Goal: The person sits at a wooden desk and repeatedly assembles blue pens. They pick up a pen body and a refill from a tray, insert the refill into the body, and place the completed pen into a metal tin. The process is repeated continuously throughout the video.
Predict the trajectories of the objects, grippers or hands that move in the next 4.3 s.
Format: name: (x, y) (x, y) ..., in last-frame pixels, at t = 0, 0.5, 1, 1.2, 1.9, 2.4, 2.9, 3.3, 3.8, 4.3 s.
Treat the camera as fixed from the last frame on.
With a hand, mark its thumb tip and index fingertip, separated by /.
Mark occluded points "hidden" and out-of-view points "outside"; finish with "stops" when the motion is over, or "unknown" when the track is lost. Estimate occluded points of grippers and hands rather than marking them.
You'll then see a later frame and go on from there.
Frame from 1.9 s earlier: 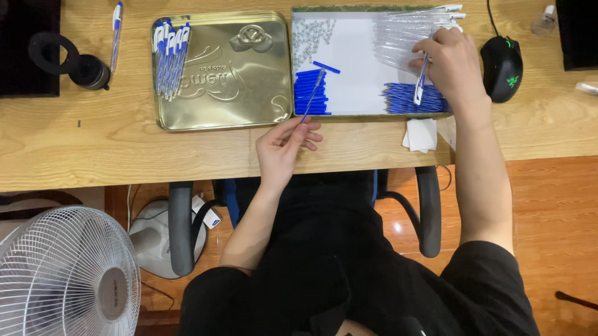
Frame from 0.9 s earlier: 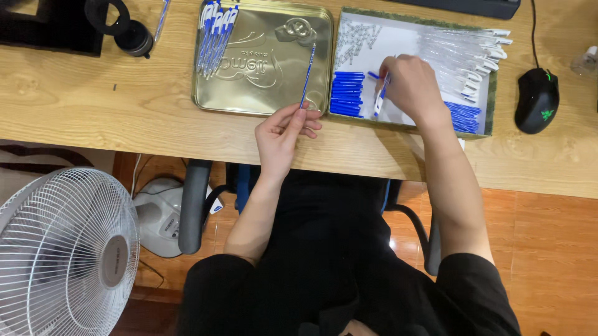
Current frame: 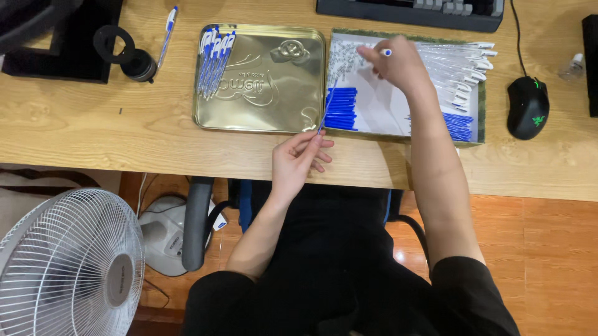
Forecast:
blue and white pen: (383, 52) (468, 124) (461, 124) (456, 132) (429, 165) (423, 184) (401, 181) (399, 177) (399, 184) (389, 141)
blue ink refill: (328, 105) (436, 87) (445, 110) hidden hidden hidden hidden hidden hidden hidden
clear pen with white clip: hidden (233, 55) (232, 54) (237, 66) (305, 94) (363, 144) (356, 137) (354, 137) (365, 159) (300, 150)
left hand: (319, 138)/(325, 132) (304, 100)/(309, 87) (223, 68)/(223, 62) (229, 64)/(229, 64) (307, 106)/(307, 93) (359, 142)/(354, 115) (343, 131)/(341, 117) (344, 134)/(344, 123) (372, 153)/(373, 146) (313, 149)/(309, 137)
right hand: (363, 44)/(370, 67) (434, 96)/(435, 92) (446, 114)/(447, 108) (436, 110)/(435, 104) (394, 130)/(382, 128) (396, 141)/(386, 123) (366, 146)/(371, 144) (363, 145)/(367, 144) (372, 158)/(373, 151) (358, 116)/(359, 113)

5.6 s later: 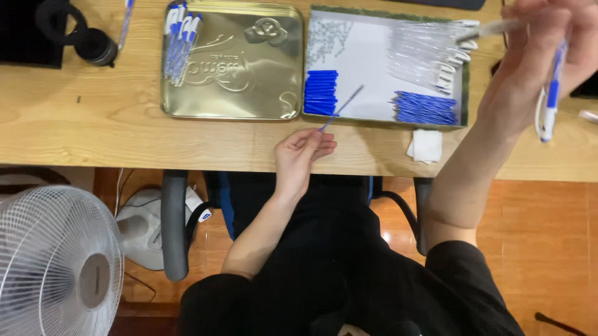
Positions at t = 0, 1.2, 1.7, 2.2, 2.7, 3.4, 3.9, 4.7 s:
blue and white pen: (555, 82) (407, 91) (370, 73) (452, 117) (456, 121) (371, 139) (374, 154) (398, 167)
blue ink refill: (341, 109) (333, 108) (306, 95) (421, 87) (428, 98) hidden hidden hidden
clear pen with white clip: hidden hidden hidden (191, 47) (189, 47) (271, 92) (332, 140) (340, 121)
left hand: (318, 134)/(322, 133) (306, 133)/(309, 132) (293, 128)/(301, 130) (236, 68)/(242, 62) (194, 55)/(189, 44) (257, 110)/(271, 80) (327, 143)/(334, 127) (315, 122)/(319, 109)
right hand: (537, 8)/(519, 17) (364, 67)/(358, 80) (328, 62)/(326, 78) (435, 97)/(433, 91) (433, 106)/(435, 96) (336, 120)/(334, 108) (334, 130)/(324, 117) (349, 136)/(354, 133)

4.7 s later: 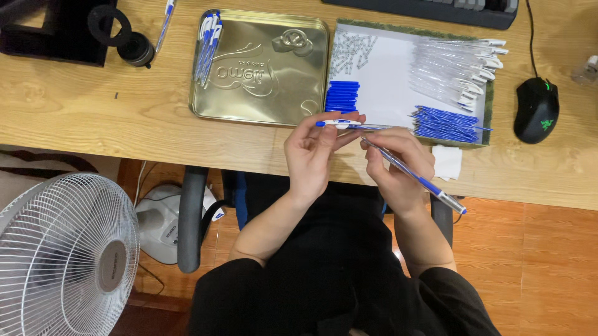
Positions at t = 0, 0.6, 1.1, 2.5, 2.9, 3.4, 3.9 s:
blue and white pen: (415, 175) (406, 174) (414, 193) (371, 142) (451, 121) (462, 106) (454, 131)
clear pen with white clip: (360, 126) (363, 126) (365, 169) (323, 116) (424, 72) hidden hidden
blue ink refill: hidden hidden hidden (316, 119) (355, 122) (334, 110) (357, 118)
left hand: (335, 126)/(340, 114) (348, 133)/(349, 119) (376, 168)/(378, 156) (286, 123)/(287, 124) (331, 140)/(336, 138) (315, 134)/(318, 135) (327, 137)/(329, 139)
right hand: (368, 142)/(373, 139) (364, 135)/(365, 133) (381, 177)/(382, 170) (329, 123)/(327, 105) (423, 72)/(418, 60) (445, 88)/(456, 79) (409, 104)/(403, 92)

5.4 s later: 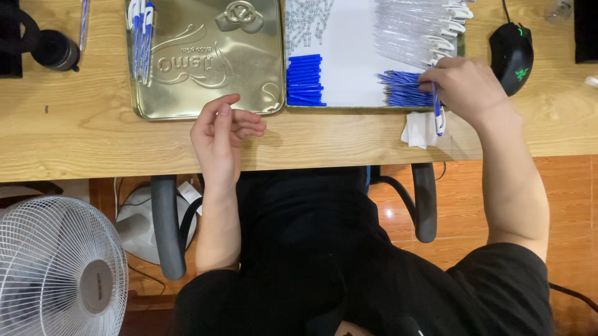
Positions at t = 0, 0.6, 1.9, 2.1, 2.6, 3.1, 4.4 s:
blue and white pen: (437, 106) (426, 97) (380, 147) (395, 148) (367, 164) (369, 155) (382, 116)
blue ink refill: (411, 80) (392, 78) hidden hidden hidden hidden hidden
clear pen with white clip: (147, 45) (135, 48) (322, 148) (313, 130) (310, 115) (310, 119) (364, 86)
left hand: (225, 107)/(239, 98) (139, 60)/(147, 49) (324, 127)/(332, 108) (313, 121)/(309, 105) (294, 110)/(296, 99) (300, 116)/(299, 108) (306, 83)/(293, 79)
right hand: (424, 86)/(424, 84) (401, 78)/(393, 75) (341, 110)/(328, 104) (365, 117)/(357, 92) (325, 125)/(328, 124) (324, 123)/(323, 121) (360, 82)/(361, 79)

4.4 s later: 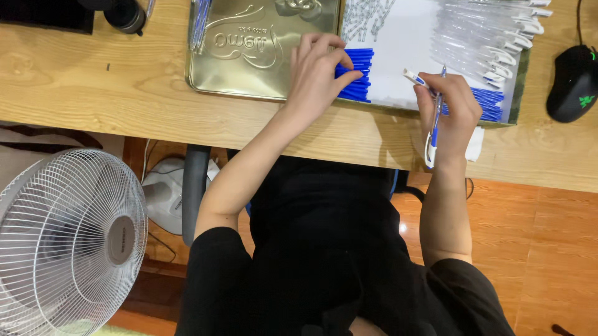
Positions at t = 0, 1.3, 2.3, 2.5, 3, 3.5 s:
blue and white pen: (436, 119) (595, 52) (493, 73) (430, 19) (521, 104) (499, 126)
clear pen with white clip: (425, 85) (538, 10) hidden hidden hidden hidden
blue ink refill: hidden (383, 88) (382, 92) (366, 87) (487, 58) (460, 88)
left hand: (361, 76)/(349, 70) (360, 119)/(362, 109) (352, 122)/(355, 113) (342, 120)/(346, 113) (359, 96)/(360, 66) (237, 32)/(226, 24)
right hand: (420, 81)/(422, 78) outside (438, 32)/(428, 44) (395, 16)/(406, 45) (475, 64)/(467, 65) (475, 100)/(480, 85)

